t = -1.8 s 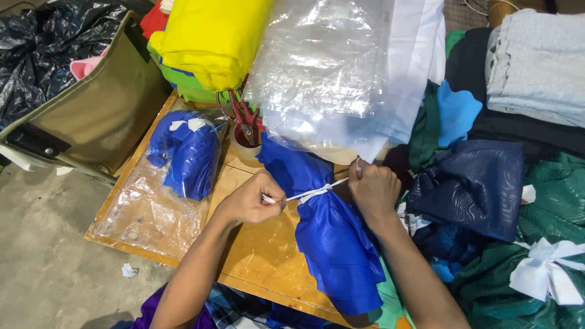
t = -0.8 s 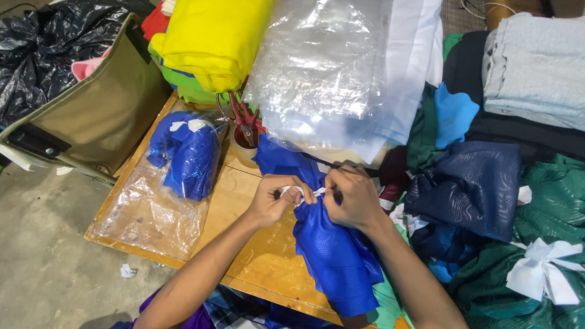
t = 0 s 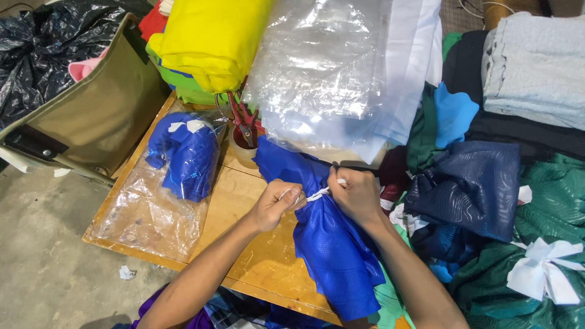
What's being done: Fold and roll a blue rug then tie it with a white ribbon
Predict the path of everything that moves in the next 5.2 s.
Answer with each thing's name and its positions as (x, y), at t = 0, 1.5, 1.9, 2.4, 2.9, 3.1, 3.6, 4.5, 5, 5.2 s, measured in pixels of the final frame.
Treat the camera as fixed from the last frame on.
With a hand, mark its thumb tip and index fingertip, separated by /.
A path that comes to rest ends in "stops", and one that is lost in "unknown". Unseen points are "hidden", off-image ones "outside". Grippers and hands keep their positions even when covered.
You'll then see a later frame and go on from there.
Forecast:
white ribbon: (316, 195) (306, 187) (303, 185) (305, 190) (304, 194) (304, 191) (306, 188) stops
left hand: (299, 187)/(286, 211) (305, 184)/(300, 176) (303, 177)/(304, 167) (287, 179)/(296, 174) (289, 187)/(286, 204) (291, 179)/(297, 187) (303, 184)/(306, 181) (309, 193)/(310, 189) (311, 192)/(313, 185) (313, 196)/(310, 191)
right hand: (330, 171)/(344, 193) (315, 179)/(314, 183) (308, 190)/(311, 194) (312, 186)/(310, 195) (315, 184)/(309, 192) (315, 186)/(310, 198) (311, 188)/(310, 202) (306, 191)/(303, 199) (308, 191)/(299, 195) (309, 191)/(301, 194)

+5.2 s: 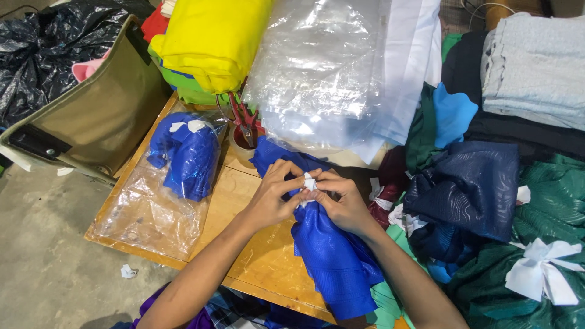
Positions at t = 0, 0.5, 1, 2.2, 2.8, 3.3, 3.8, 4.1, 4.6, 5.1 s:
left hand: (313, 195)/(310, 190) (302, 182)/(303, 186) (302, 183)/(306, 177) (312, 187)/(314, 174) (315, 193)/(312, 191) (309, 184)/(304, 184) (311, 186)/(306, 183) (312, 186)/(305, 185) (313, 193)/(301, 191) (305, 208)/(295, 207)
right hand: (309, 189)/(301, 193) (306, 197)/(305, 205) (307, 196)/(305, 203) (311, 190)/(303, 193) (315, 175)/(316, 183) (314, 186)/(311, 187) (305, 193)/(314, 198) (310, 184)/(314, 194) (326, 169)/(324, 181) (331, 170)/(340, 194)

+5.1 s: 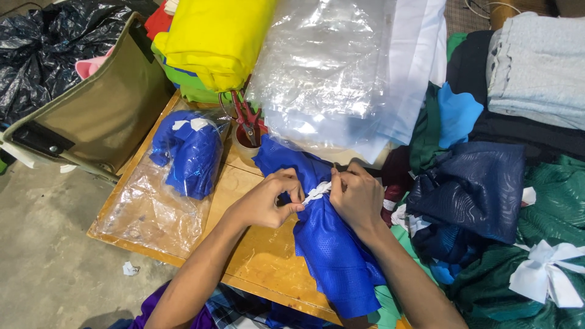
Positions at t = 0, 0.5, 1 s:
left hand: (306, 208)/(297, 206) (307, 212)/(300, 202) (282, 208)/(312, 166)
right hand: (333, 170)/(341, 194) (329, 175)/(337, 195) (298, 239)/(322, 200)

